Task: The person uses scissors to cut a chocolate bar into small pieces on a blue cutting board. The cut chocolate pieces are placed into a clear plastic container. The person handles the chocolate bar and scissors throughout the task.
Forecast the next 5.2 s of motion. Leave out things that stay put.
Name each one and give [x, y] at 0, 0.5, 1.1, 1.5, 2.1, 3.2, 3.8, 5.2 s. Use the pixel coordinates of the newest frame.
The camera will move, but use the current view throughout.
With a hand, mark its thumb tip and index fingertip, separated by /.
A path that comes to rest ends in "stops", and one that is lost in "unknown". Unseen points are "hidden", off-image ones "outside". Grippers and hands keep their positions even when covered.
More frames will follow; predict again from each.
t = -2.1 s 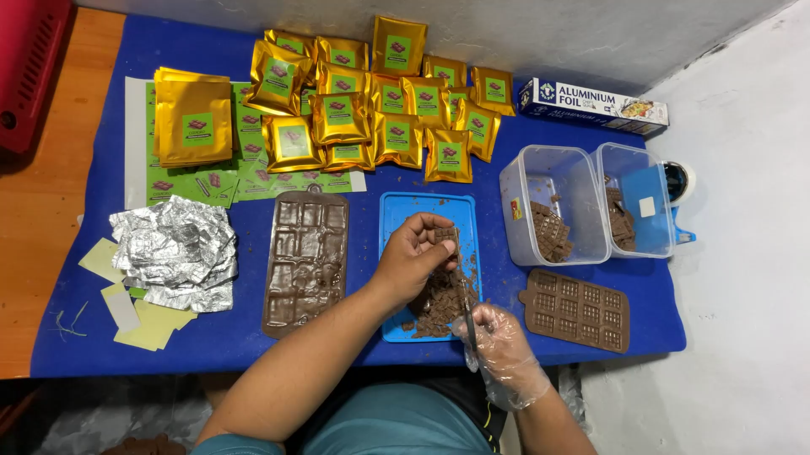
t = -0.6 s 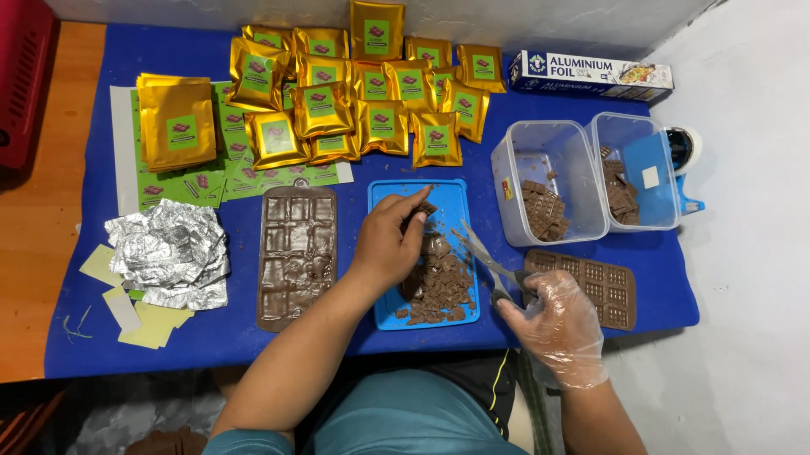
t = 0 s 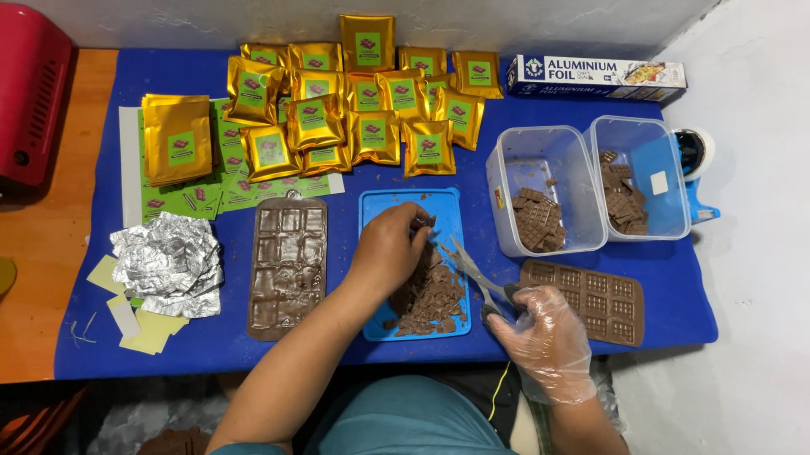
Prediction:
black-handled scissors: [480, 279] [462, 283] [440, 288] [440, 288] [445, 282] [454, 282] [452, 275] [468, 274]
small chocolate bar piece: [425, 221] [427, 212] [452, 262] [545, 214] hidden hidden hidden hidden
left hand: [426, 228]/[425, 222] [418, 214]/[418, 209] [440, 263]/[442, 245] [402, 217]/[404, 202] [405, 266]/[407, 244] [411, 256]/[422, 243] [406, 252]/[419, 237] [434, 254]/[426, 246]
right hand: [491, 317]/[516, 299] [475, 324]/[498, 317] [445, 285]/[454, 259] [552, 221]/[547, 212] [470, 333]/[491, 304] [482, 324]/[507, 316] [475, 316]/[506, 309] [471, 310]/[493, 308]

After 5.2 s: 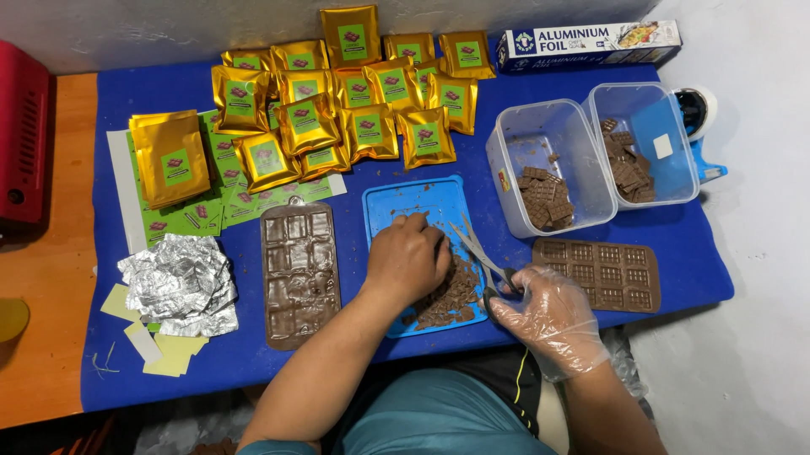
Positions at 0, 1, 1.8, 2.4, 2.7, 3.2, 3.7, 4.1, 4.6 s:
black-handled scissors: [486, 264] [471, 287] [477, 287] [461, 284] [457, 280] [449, 272] [447, 274] [456, 278] [460, 279]
left hand: [445, 246]/[436, 238] [430, 214]/[427, 234] [444, 240]/[430, 212] [434, 225]/[428, 215] stops
right hand: [489, 297]/[510, 293] [472, 314]/[473, 325] [478, 311]/[477, 320] [466, 308]/[471, 315] [462, 306]/[462, 313] [460, 301]/[457, 312] [454, 298]/[463, 313] [453, 305]/[471, 318] [458, 296]/[482, 311]

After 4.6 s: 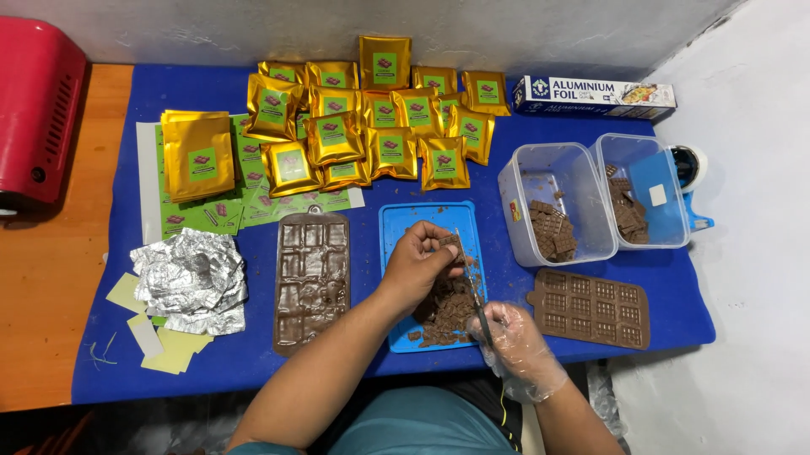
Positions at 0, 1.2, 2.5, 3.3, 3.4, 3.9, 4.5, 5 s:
left hand: [455, 247]/[449, 241] [448, 243]/[457, 225] [450, 251]/[445, 232] [451, 245]/[459, 231] [451, 246]/[459, 230] [453, 246]/[446, 227] stops

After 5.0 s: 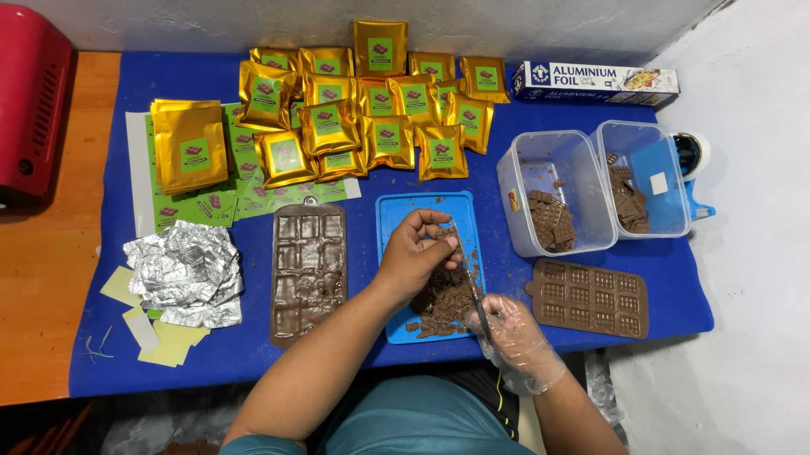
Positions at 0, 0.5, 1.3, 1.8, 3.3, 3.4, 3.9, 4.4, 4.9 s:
black-handled scissors: [475, 294] [476, 292] [476, 285] [476, 288] [476, 291] [476, 291] [486, 285] [487, 281] [484, 279]
left hand: [454, 240]/[448, 222] [458, 244]/[450, 226] [452, 237]/[456, 222] [450, 236]/[448, 222] [455, 242]/[450, 237] [456, 244]/[451, 238] [452, 237]/[450, 230] [437, 226]/[444, 203] [442, 229]/[440, 214]
right hand: [469, 314]/[493, 324] [473, 311]/[488, 324] [480, 313]/[485, 325] [477, 314]/[482, 328] [474, 314]/[488, 327] [473, 312]/[489, 327] [480, 307]/[502, 322] [502, 312]/[522, 305] [497, 309]/[517, 310]

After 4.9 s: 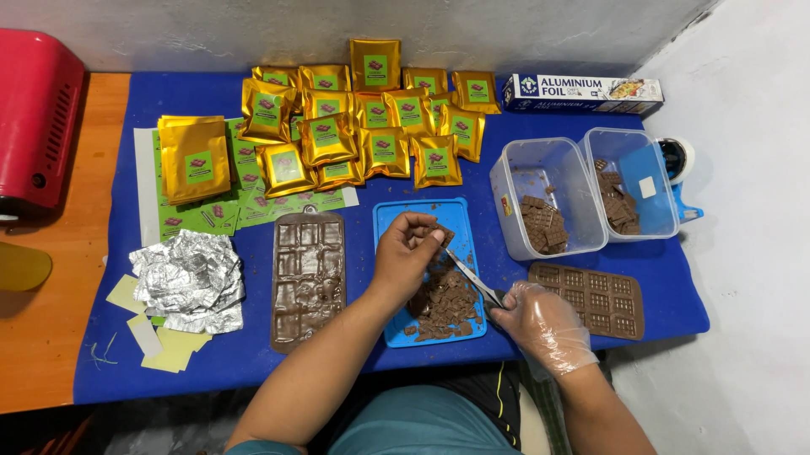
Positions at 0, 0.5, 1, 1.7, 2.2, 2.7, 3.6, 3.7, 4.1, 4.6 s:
small chocolate bar piece: [442, 235] [453, 245] [468, 254] [534, 233] hidden hidden hidden hidden hidden hidden
left hand: [435, 234]/[434, 220] [443, 238]/[443, 230] [457, 250]/[457, 244] [428, 235]/[431, 217] [425, 255]/[430, 237] [427, 270]/[429, 253] [437, 264]/[447, 244] [439, 269]/[456, 253] [439, 273]/[457, 258] [423, 261]/[434, 238]
right hand: [492, 312]/[512, 313] [478, 285]/[489, 271] [474, 259]/[482, 258] [537, 243]/[546, 241] [524, 277]/[530, 272] [498, 312]/[505, 299] [498, 318]/[520, 309] [490, 315]/[516, 304] [486, 309]/[514, 293] [496, 310]/[524, 299]

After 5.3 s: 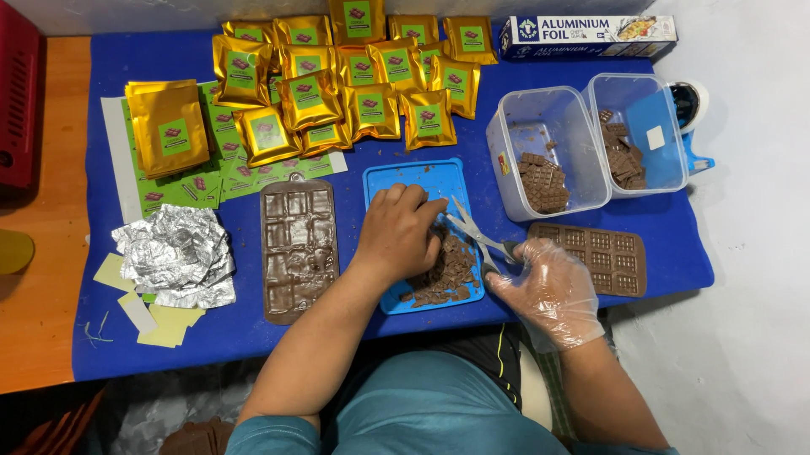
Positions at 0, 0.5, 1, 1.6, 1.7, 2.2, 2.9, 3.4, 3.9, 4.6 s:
black-handled scissors: [480, 236] [479, 240] [483, 236] [482, 233] [484, 232] [490, 234] [490, 237] [474, 265] [472, 256] [473, 241]
left hand: [426, 231]/[440, 209] [430, 231]/[445, 206] [418, 223]/[424, 169] [405, 214]/[414, 165] [399, 208]/[404, 163] [420, 234]/[422, 219] [426, 211]/[431, 199] [424, 208]/[427, 204] [436, 204]/[436, 193] [433, 205]/[431, 186]
right hand: [490, 274]/[518, 259] [488, 275]/[515, 259] [496, 274]/[521, 260] [486, 269]/[515, 255] [492, 268]/[520, 256] [496, 272]/[523, 260] [484, 280]/[505, 269] [465, 286]/[475, 295] [466, 279]/[474, 287] [485, 273]/[476, 283]

